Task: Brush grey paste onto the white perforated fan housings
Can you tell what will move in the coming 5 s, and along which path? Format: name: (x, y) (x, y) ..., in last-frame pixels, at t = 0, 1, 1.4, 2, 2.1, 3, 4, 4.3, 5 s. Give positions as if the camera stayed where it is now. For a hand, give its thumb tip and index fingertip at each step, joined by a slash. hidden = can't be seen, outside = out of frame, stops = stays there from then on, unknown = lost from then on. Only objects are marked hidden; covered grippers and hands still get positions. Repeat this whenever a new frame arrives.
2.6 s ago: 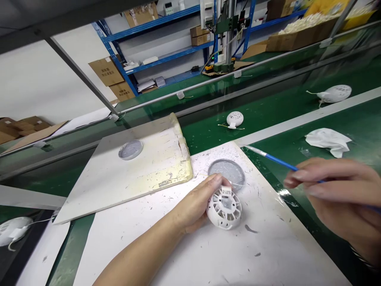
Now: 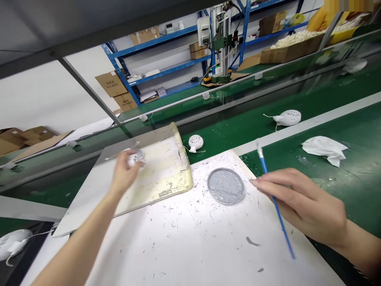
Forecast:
blue-handled paintbrush: (275, 200) (260, 182) (249, 172) (249, 167) (250, 167) (268, 173) (261, 208) (259, 221) (276, 190)
white perforated fan housing: (136, 157) (52, 191) (52, 191) (52, 191) (52, 191) (52, 191) (52, 191) (52, 191) hidden
white perforated fan housing: (196, 142) (195, 139) (175, 147) (183, 183) (189, 185) (204, 204) (209, 207) (216, 214) (124, 163)
left hand: (142, 163)/(137, 155) (198, 143)/(198, 136) (167, 142)/(175, 137) (200, 178)/(187, 151) (200, 178)/(193, 159) (206, 178)/(208, 184) (218, 211)/(212, 187) (227, 226)/(220, 196) (136, 167)/(125, 159)
right hand: (272, 189)/(253, 185) (249, 187)/(239, 188) (246, 166)/(241, 167) (251, 160)/(253, 162) (252, 159)/(255, 163) (264, 166)/(266, 171) unknown

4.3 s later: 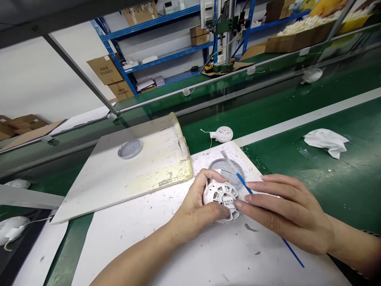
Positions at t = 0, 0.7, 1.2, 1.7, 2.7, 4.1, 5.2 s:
blue-handled paintbrush: (262, 208) (282, 178) (309, 154) (279, 168) (253, 156) (299, 177) hidden
white perforated fan housing: (221, 201) (122, 149) (17, 183) (17, 183) (17, 183) hidden hidden
white perforated fan housing: (223, 134) (223, 134) (223, 134) (202, 134) hidden (220, 190) (228, 192)
left hand: (229, 213)/(222, 184) (134, 155)/(123, 147) (176, 136)/(169, 130) (205, 134)/(200, 129) (191, 160)/(173, 135) (211, 162)/(222, 173) (234, 191)/(227, 174)
right hand: (261, 207)/(239, 206) (271, 174)/(262, 169) (279, 157)/(272, 156) (262, 173)/(257, 174) (256, 147)/(259, 155) (271, 181)/(276, 179) unknown

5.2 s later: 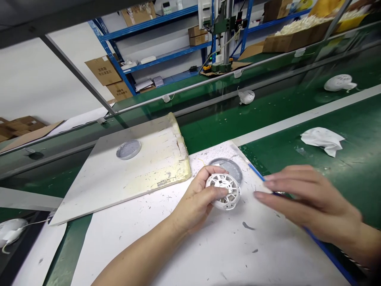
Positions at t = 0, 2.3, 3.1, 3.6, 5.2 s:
blue-handled paintbrush: hidden hidden (260, 163) (251, 155) (266, 160)
white perforated fan housing: (246, 96) (223, 107) (156, 143) (175, 154) (209, 189)
left hand: (230, 190)/(224, 174) (228, 101)/(222, 100) (162, 142)/(152, 133) (188, 160)/(174, 141) (206, 164)/(210, 173)

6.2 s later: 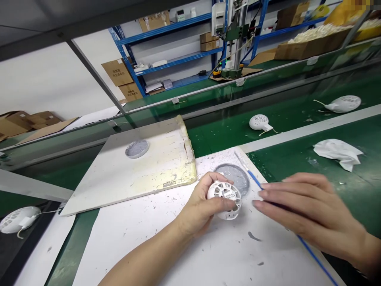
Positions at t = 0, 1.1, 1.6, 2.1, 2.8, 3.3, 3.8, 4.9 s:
blue-handled paintbrush: hidden (347, 156) (281, 171) (263, 170) (259, 163) (282, 159) (306, 193) (304, 221)
white perforated fan housing: (224, 200) hidden (46, 174) (46, 174) (46, 174) (46, 174) hidden hidden
white perforated fan housing: (259, 122) (259, 122) (245, 125) (219, 121) (193, 149) (213, 188) (224, 196) (232, 215)
left hand: (236, 202)/(226, 183) (117, 143)/(99, 153) (230, 134)/(244, 131) (220, 124)/(216, 119) (187, 147)/(175, 138) (208, 164)/(212, 172) (218, 170)/(222, 179) (227, 179)/(238, 199)

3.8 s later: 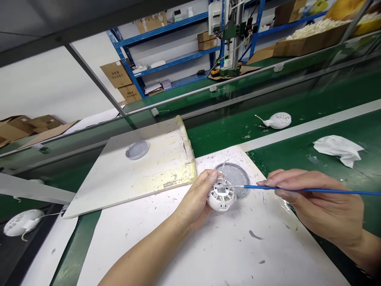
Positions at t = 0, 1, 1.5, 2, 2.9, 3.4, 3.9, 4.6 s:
blue-handled paintbrush: (304, 190) (303, 218) (302, 232) (290, 234) (305, 185) (295, 165) (272, 175) (257, 160)
white perforated fan housing: (221, 195) (231, 214) (240, 218) (236, 209) (133, 148) (65, 179) (65, 179) hidden
white perforated fan housing: (279, 121) (279, 121) (279, 121) (279, 121) (279, 121) (279, 121) (221, 134) hidden
left hand: (217, 169)/(222, 178) (226, 178)/(238, 197) (242, 195)/(242, 198) (248, 214)/(238, 191) (137, 152)/(128, 146) (191, 131)/(183, 126) (221, 137)/(213, 133) (206, 174)/(190, 143)

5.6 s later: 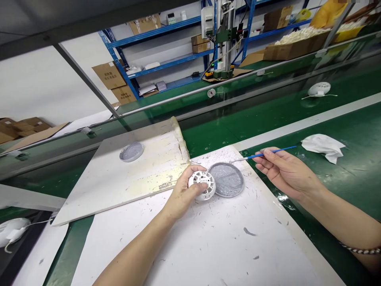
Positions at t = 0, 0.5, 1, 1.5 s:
blue-handled paintbrush: (263, 155) (282, 174) (288, 180) (261, 216)
white perforated fan housing: (202, 185) (214, 196) (210, 193) (218, 200)
left hand: (207, 184)/(204, 173) (213, 176)/(215, 181) (218, 191)/(210, 177) (230, 209)/(217, 186)
right hand: (260, 149)/(263, 152) (267, 177)/(268, 176) (265, 182)/(266, 182) (252, 206)/(237, 207)

